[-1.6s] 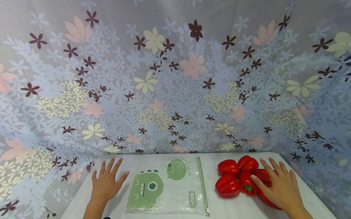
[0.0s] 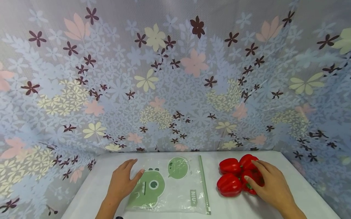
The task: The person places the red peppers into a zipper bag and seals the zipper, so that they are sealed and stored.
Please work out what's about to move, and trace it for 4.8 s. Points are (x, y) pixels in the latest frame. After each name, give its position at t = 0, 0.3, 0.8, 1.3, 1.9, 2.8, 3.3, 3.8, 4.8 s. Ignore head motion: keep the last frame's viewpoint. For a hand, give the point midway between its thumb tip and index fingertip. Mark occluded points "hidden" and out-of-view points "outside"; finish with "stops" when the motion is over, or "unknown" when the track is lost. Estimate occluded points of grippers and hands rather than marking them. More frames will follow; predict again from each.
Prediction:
left hand: (145, 163) (153, 166) (171, 169) (188, 174) (200, 177) (209, 179) (210, 181) (209, 182) (206, 182)
right hand: (252, 170) (248, 170) (241, 174) (237, 178) (232, 179) (229, 185) (230, 187) (230, 188) (228, 189)

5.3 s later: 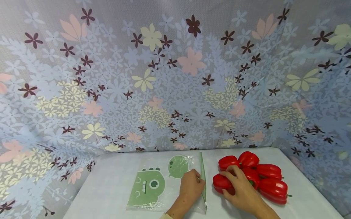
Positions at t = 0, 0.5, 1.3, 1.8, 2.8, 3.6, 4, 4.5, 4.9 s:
red bell pepper: (224, 183) (220, 180) (209, 172) (206, 175) (200, 176) (190, 178) (184, 178) stops
right hand: (224, 183) (220, 178) (211, 171) (207, 175) (206, 175) (201, 173) (201, 177) (206, 173) (217, 171)

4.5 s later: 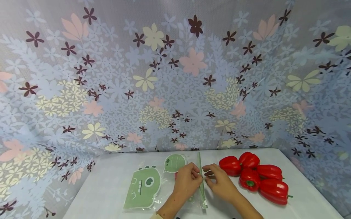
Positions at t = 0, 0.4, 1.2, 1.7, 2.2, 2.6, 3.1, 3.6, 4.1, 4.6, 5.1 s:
red bell pepper: (230, 165) (230, 165) (230, 165) (229, 166) (228, 166) (226, 166) (222, 166) (216, 170) (210, 174) (206, 177) (202, 179)
right hand: (207, 173) (217, 171) (230, 164) (230, 164) (232, 165) (229, 164) (225, 164) (219, 169) (213, 172) (208, 175) (207, 177)

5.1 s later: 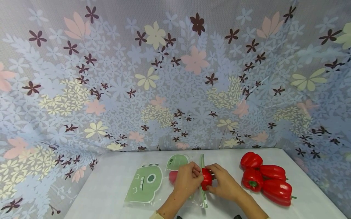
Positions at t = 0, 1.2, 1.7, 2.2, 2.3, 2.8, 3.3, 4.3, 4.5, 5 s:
red bell pepper: (204, 178) hidden (178, 181) stops
right hand: (209, 176) (200, 180) (201, 180) (209, 174) (210, 173) (225, 166) (243, 161) (275, 160) (277, 162) (277, 167)

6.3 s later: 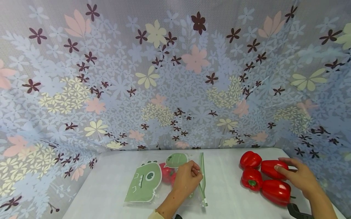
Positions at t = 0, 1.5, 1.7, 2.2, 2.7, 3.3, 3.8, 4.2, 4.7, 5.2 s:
long red bell pepper: (275, 169) (239, 164) (232, 167) (218, 172) (208, 177) (202, 179) (198, 180) (192, 184) hidden hidden
right hand: (281, 161) (242, 158) (235, 161) (223, 166) (213, 170) (207, 174) (204, 175) (201, 177) (198, 179) (204, 174)

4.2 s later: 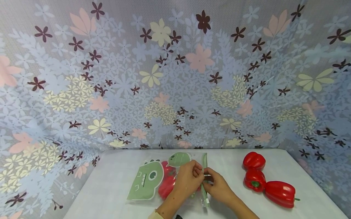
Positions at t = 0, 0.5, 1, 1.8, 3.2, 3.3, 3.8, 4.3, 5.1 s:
large red bell pepper: (280, 193) (280, 193) (280, 193) (280, 193) (280, 193) (280, 192) (283, 189) (274, 183) (248, 180)
right hand: (203, 177) (201, 179) (207, 174) (226, 172) (280, 188) (281, 191) (284, 188) (275, 181) (250, 179)

